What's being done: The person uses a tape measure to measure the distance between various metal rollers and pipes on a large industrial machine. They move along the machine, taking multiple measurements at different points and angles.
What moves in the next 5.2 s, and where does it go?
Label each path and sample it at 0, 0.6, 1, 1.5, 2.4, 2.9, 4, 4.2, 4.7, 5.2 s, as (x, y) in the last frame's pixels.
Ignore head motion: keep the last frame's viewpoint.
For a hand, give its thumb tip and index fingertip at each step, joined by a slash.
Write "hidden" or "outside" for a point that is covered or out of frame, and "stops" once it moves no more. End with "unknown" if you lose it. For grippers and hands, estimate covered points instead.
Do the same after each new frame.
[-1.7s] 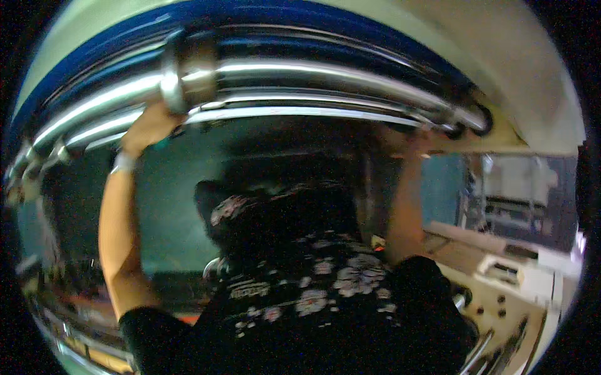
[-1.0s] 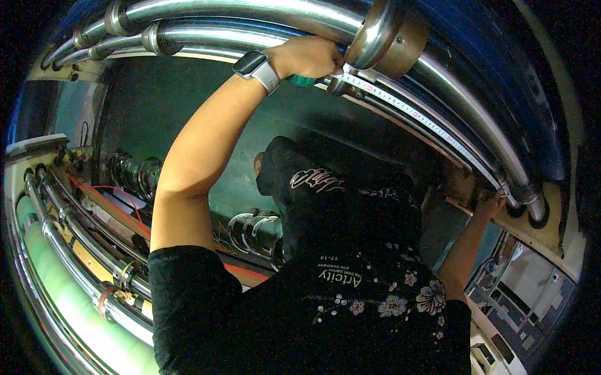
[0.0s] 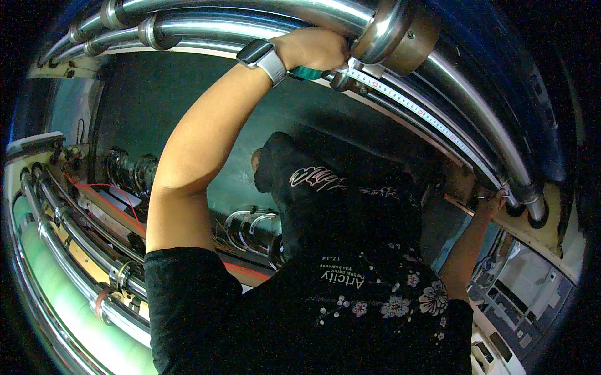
green tape measure with white blade: (305, 73) (269, 131) (233, 164) (253, 135) (307, 150) (311, 158) (289, 100) (285, 85) (341, 84) (308, 76)
small metal hex key: hidden hidden hidden (484, 178) (506, 198) (500, 186) (485, 213) (480, 196) (466, 189) hidden
left hand: (343, 60)/(335, 59) (287, 131)/(281, 129) (259, 155)/(255, 160) (281, 126)/(272, 128) (324, 146)/(316, 144) (331, 151)/(315, 150) (308, 97)/(302, 94) (303, 78)/(293, 81) (314, 68)/(308, 71) (337, 65)/(330, 61)
right hand: (501, 187)/(501, 186) (484, 191)/(483, 186) (481, 184)/(481, 179) (482, 178)/(486, 174) (506, 202)/(502, 198) (505, 201)/(503, 196) (490, 207)/(487, 205) (484, 191)/(482, 188) (487, 177)/(486, 177) (495, 183)/(497, 181)

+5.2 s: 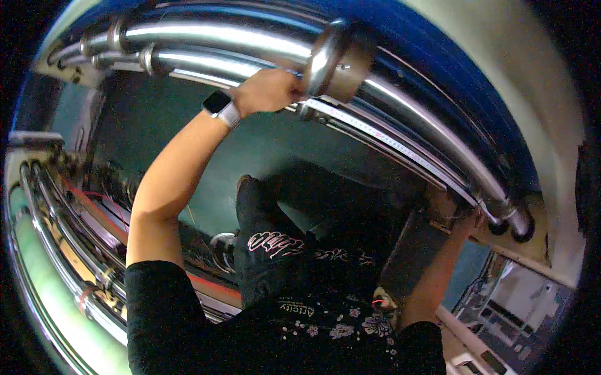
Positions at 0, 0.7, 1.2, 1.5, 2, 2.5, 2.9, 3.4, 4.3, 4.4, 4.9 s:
green tape measure with white blade: (286, 106) (299, 103) (290, 103) (289, 103) (293, 99) (293, 100) (265, 145) (201, 211) (212, 204) (210, 203) (211, 216)
left hand: (305, 96)/(301, 93) (312, 87)/(311, 84) (310, 89)/(306, 86) (306, 88)/(304, 89) (311, 88)/(304, 87) (312, 88)/(308, 86) (275, 146)/(276, 142) (221, 205)/(213, 203) (230, 201)/(225, 198) (231, 201)/(224, 199) (232, 208)/(227, 206)
right hand: (476, 210)/(478, 207) (480, 220)/(485, 219) (484, 216)/(486, 218) (484, 216)/(483, 217) (485, 218)/(484, 217) (486, 215)/(485, 211) (471, 218)/(469, 217) (462, 208)/(464, 204) (464, 202)/(469, 199) (455, 202)/(452, 198) (456, 198)/(454, 190)

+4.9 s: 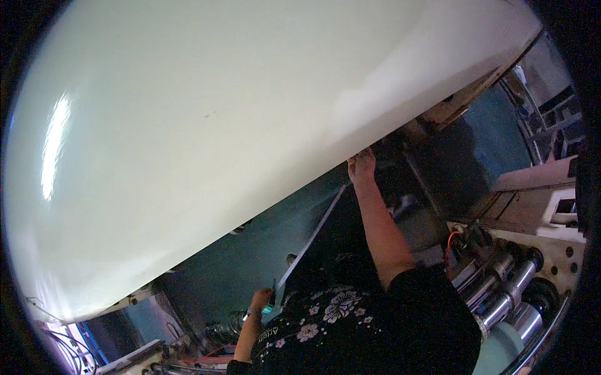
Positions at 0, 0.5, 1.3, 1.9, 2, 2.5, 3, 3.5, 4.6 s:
green tape measure with white blade: (269, 306) (265, 296) (265, 296) (256, 280) (248, 271) (221, 248) (231, 225) (240, 203) (240, 201)
left hand: (274, 292)/(273, 293) (273, 283)/(271, 288) (272, 286)/(271, 288) (262, 266)/(263, 269) (252, 260)/(253, 264) (222, 239)/(223, 239) (223, 224)/(224, 221) (224, 216)/(226, 213) (222, 217)/(224, 213)
right hand: (367, 144)/(358, 143) (386, 148)/(385, 150) (387, 131)/(387, 118) (384, 142)/(386, 140) (382, 140)/(386, 137) (387, 128)/(388, 125) (398, 120)/(404, 109) (399, 104)/(404, 94) (396, 104)/(399, 96)

